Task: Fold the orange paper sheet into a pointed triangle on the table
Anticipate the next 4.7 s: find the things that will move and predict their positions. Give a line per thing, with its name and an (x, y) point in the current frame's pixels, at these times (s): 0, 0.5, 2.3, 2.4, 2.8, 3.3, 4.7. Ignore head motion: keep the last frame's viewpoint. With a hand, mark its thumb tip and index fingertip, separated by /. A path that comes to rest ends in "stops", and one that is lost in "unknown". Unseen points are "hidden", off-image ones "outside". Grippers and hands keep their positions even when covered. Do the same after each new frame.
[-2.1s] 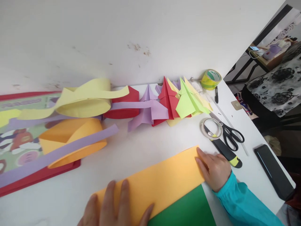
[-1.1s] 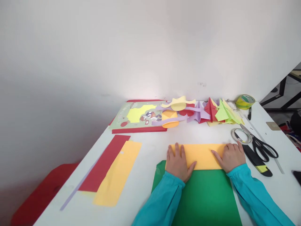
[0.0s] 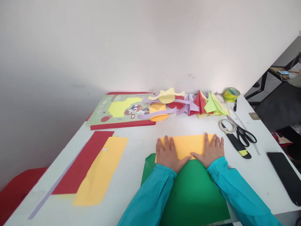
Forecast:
right hand: (192, 153)/(207, 133) (193, 154)/(207, 135) (193, 152)/(205, 135) (193, 152)/(205, 135) (192, 155)/(196, 139) (193, 155)/(195, 138) unknown

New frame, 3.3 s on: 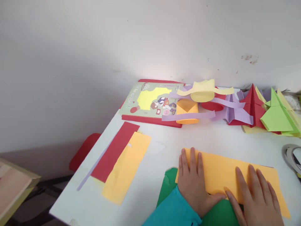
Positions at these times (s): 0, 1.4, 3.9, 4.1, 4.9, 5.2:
folded orange paper sheet: (225, 178) (222, 173) (217, 171) (220, 171) (224, 176) (224, 176)
left hand: (224, 195)/(201, 154) (220, 187)/(199, 151) unknown

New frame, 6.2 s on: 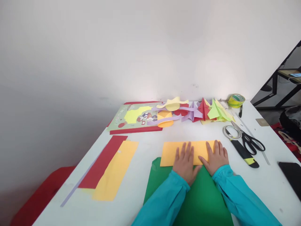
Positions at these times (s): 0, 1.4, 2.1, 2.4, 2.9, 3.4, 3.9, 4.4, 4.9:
folded orange paper sheet: (190, 153) (191, 153) (189, 153) (189, 153) (191, 153) (190, 147) (187, 141) stops
left hand: (199, 165)/(192, 147) (201, 180)/(190, 157) (204, 187)/(196, 163) (195, 184)/(182, 164) (179, 178)/(162, 165) (178, 167)/(163, 155) (197, 165)/(190, 147) (200, 168)/(193, 149) (200, 169)/(193, 150)
right hand: (201, 156)/(208, 143) (201, 156)/(208, 142) (198, 161)/(208, 142) (198, 162)/(208, 142) (198, 161)/(209, 142) (197, 155)/(208, 138) (196, 147)/(205, 132) (196, 149)/(203, 134) (205, 147)/(208, 135)

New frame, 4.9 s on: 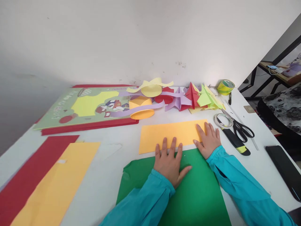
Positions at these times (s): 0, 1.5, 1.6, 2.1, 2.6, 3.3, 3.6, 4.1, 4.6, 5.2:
folded orange paper sheet: (174, 136) (175, 135) (175, 135) (176, 135) (177, 135) (178, 134) stops
right hand: (196, 139)/(198, 125) (208, 137)/(210, 125) (210, 138)/(209, 125) (214, 138)/(212, 126) (191, 150)/(188, 143) (191, 150)/(187, 144) (193, 149)/(188, 145) (192, 150)/(187, 145) (193, 150)/(188, 145) (188, 155)/(184, 146)

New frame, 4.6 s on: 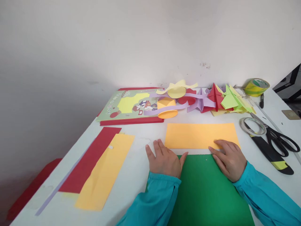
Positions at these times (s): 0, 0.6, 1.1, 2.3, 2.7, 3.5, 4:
left hand: (185, 150)/(166, 145) (212, 177)/(201, 152) (215, 180)/(206, 154) (218, 190)/(199, 153) (200, 171)/(177, 146) (214, 177)/(202, 148) (206, 169)/(198, 149)
right hand: (215, 154)/(210, 148) (210, 159)/(205, 149) (209, 159)/(205, 148) (211, 157)/(205, 148) (211, 157)/(205, 148) (208, 161)/(203, 147) (210, 158)/(206, 148)

